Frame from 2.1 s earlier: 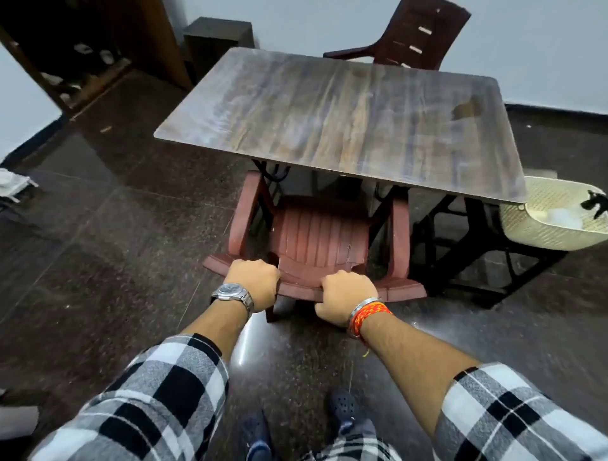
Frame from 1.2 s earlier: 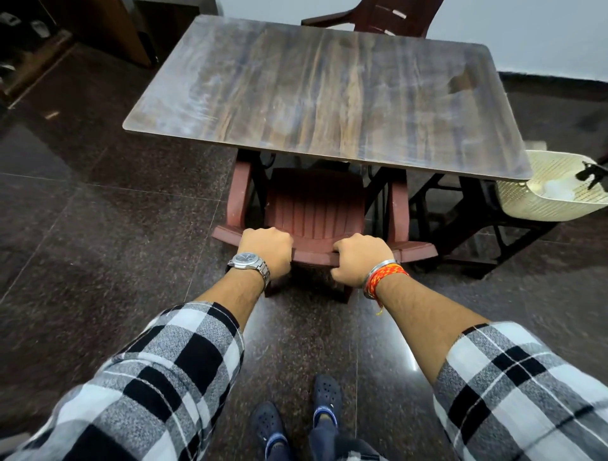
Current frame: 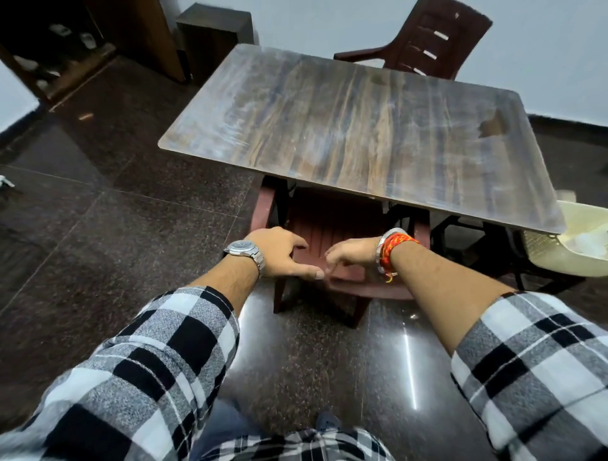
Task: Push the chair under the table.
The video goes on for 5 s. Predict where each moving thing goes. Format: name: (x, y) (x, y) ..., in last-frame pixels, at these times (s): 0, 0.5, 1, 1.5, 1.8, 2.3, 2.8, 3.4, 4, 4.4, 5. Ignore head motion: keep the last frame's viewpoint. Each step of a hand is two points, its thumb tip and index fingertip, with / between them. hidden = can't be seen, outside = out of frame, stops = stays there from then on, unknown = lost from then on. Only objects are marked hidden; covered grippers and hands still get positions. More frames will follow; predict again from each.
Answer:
maroon plastic armchair: (432, 46) (432, 46) (432, 46) (432, 46) (432, 46) (432, 46) (432, 46) (422, 48) (412, 61) (401, 49) (382, 48)
left hand: (322, 273)/(304, 246) (168, 132)/(168, 114) (146, 53)/(150, 43) outside outside outside outside (445, 5)/(459, 1) (460, 20)/(456, 28) (435, 8)/(439, 14) (414, 7)/(414, 13)
right hand: (320, 274)/(323, 273) (197, 155)/(215, 140) (176, 72)/(193, 60) (214, 17)/(229, 7) outside outside outside outside/(446, 7) (448, 11)/(445, 14) (425, 6)/(424, 7) (389, 1)/(387, 4)

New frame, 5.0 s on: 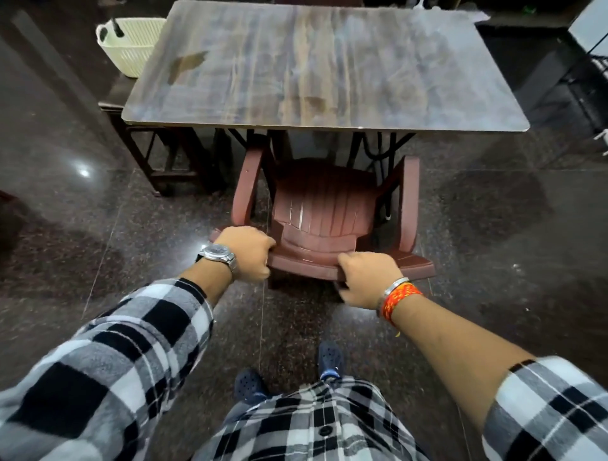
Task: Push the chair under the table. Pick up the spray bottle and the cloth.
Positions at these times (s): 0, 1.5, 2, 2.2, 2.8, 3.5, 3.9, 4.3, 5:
maroon plastic armchair: (318, 236) (331, 208) (328, 204) (325, 206) (325, 204) (334, 251) (334, 251) hidden hidden
left hand: (268, 267)/(266, 257) (307, 225)/(300, 218) (301, 221)/(294, 214) (297, 220)/(290, 214) (297, 217)/(288, 210) (239, 154)/(228, 134) (107, 87)/(91, 60) (72, 36)/(57, 16) (100, 25)/(92, 15)
right hand: (339, 283)/(342, 267) (374, 219)/(372, 217) (368, 214)/(366, 211) (364, 215)/(362, 210) (368, 222)/(368, 214) (258, 146)/(264, 119) (131, 82)/(140, 50) (96, 45)/(106, 21) (107, 25)/(119, 17)

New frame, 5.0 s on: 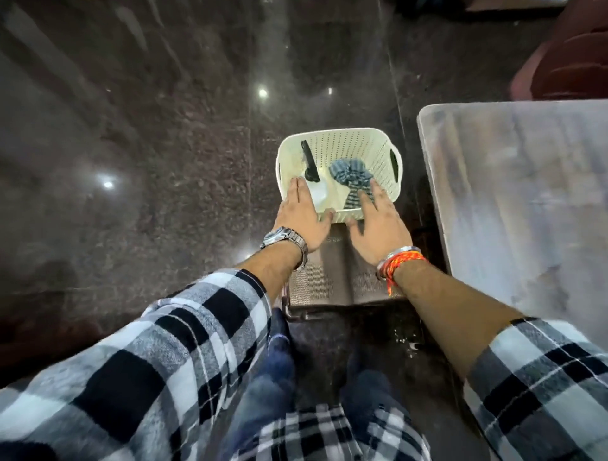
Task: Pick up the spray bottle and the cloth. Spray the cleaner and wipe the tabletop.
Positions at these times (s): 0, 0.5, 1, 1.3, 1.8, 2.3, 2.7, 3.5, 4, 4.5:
white spray bottle with black nozzle: (314, 183) (316, 180) (339, 178) (383, 189) (448, 285) (504, 288) (565, 274) outside outside (574, 224)
blue-green checked cloth: (351, 178) (345, 167) (356, 169) (415, 154) (511, 244) (568, 274) (593, 237) outside outside outside
left hand: (328, 209)/(296, 176) (324, 182)/(299, 156) (338, 148)/(329, 151) (397, 129)/(384, 135) (487, 211)/(477, 219) (565, 208)/(537, 226) (607, 194)/(601, 212) outside outside (599, 150)/(593, 164)
right hand: (351, 217)/(362, 189) (339, 188)/(334, 176) (368, 164)/(365, 162) (441, 135)/(427, 113) (563, 235)/(555, 201) outside outside outside outside outside

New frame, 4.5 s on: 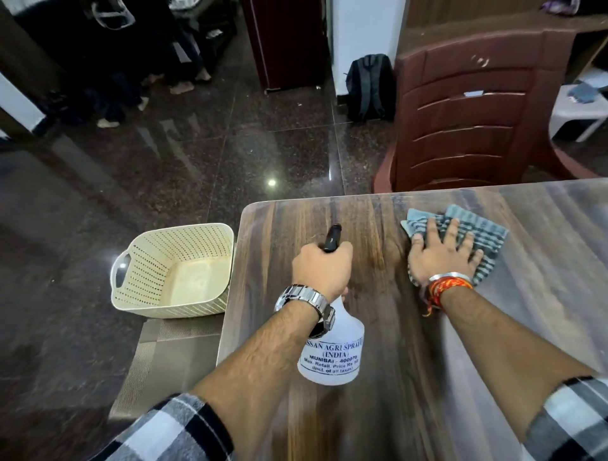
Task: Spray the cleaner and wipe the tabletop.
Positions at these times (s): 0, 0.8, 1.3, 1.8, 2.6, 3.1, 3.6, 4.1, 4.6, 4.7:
white spray bottle with black nozzle: (334, 333) (272, 315) (314, 322) (243, 346) (253, 346) (217, 400) outside outside outside outside
blue-green checked cloth: (458, 238) (293, 209) (512, 205) (263, 217) (475, 260) (268, 318) (463, 340) (282, 396) (452, 456) outside
left hand: (343, 248)/(342, 263) (284, 249)/(284, 261) (323, 242)/(326, 252) (246, 255)/(254, 268) (248, 255)/(259, 269) (212, 290)/(222, 303) (195, 384)/(191, 422) outside outside outside
right hand: (420, 237)/(435, 221) (285, 225)/(278, 209) (477, 209)/(487, 193) (242, 245)/(239, 222) (440, 265)/(451, 244) (247, 375)/(238, 336) (416, 348)/(428, 315) (267, 447)/(267, 406) outside/(408, 446) outside

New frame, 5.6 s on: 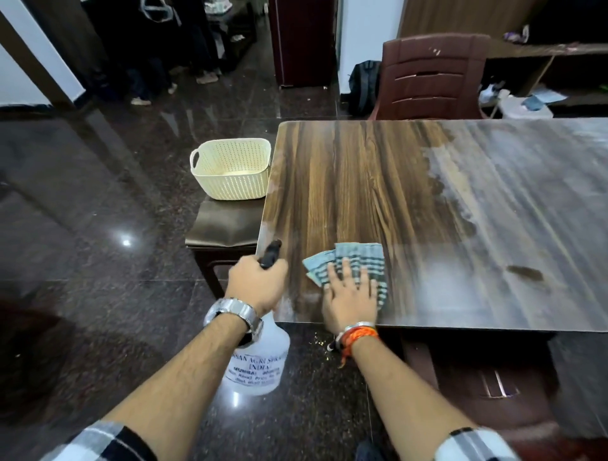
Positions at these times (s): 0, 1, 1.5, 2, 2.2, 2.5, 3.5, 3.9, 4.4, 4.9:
white spray bottle with black nozzle: (260, 347) (219, 311) (253, 198) (261, 166) (263, 165) (263, 168) (313, 273) (337, 349) (432, 369) outside
blue-green checked cloth: (350, 266) (278, 234) (288, 157) (295, 123) (359, 125) (422, 134) (392, 231) (424, 263) (488, 280) outside
left hand: (282, 261)/(277, 282) (239, 239)/(236, 252) (265, 152)/(262, 165) (270, 129)/(270, 137) (274, 127)/(273, 139) (279, 131)/(277, 141) (336, 217)/(333, 227) (366, 276)/(362, 286) (455, 290)/(451, 303) outside
right hand: (328, 287)/(332, 263) (253, 253)/(256, 231) (269, 171)/(271, 155) (286, 126)/(287, 120) (351, 122)/(357, 117) (406, 136)/(418, 131) (371, 251)/(375, 233) (417, 285)/(414, 263) (468, 293)/(470, 269) (593, 304)/(583, 278)

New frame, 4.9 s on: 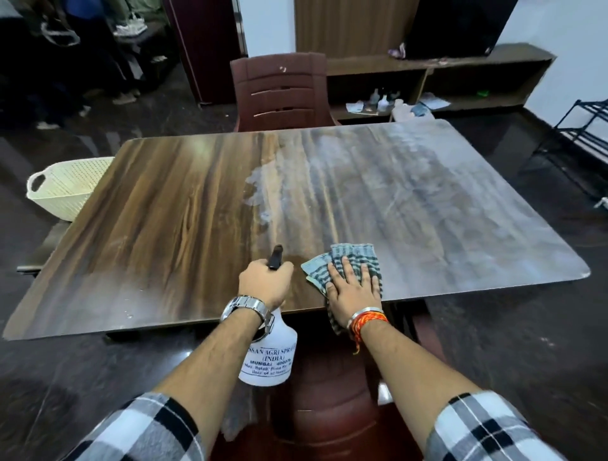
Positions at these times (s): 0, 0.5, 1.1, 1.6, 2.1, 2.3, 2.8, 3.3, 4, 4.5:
white spray bottle with black nozzle: (271, 342) (346, 342) (446, 299) (483, 299) (392, 302) (368, 302) (383, 284) (444, 308) (552, 287) (555, 249)
blue-green checked cloth: (345, 268) (483, 255) (442, 237) (519, 237) (362, 252) (328, 252) (301, 183) (309, 268) (435, 255) (405, 181)
left hand: (287, 267)/(284, 280) (356, 269)/(358, 285) (448, 229)/(443, 248) (466, 235)/(467, 246) (360, 238)/(365, 249) (328, 240)/(335, 255) (334, 243)/(338, 250) (379, 268)/(387, 279) (489, 259)/(504, 265) (508, 233)/(518, 236)
right hand: (329, 282)/(330, 260) (461, 263)/(468, 247) (435, 259)/(427, 239) (504, 252)/(497, 233) (372, 289)/(346, 283) (337, 288)/(315, 286) (308, 191)/(294, 188) (330, 291)/(306, 296) (469, 276)/(436, 282) (419, 194)/(404, 195)

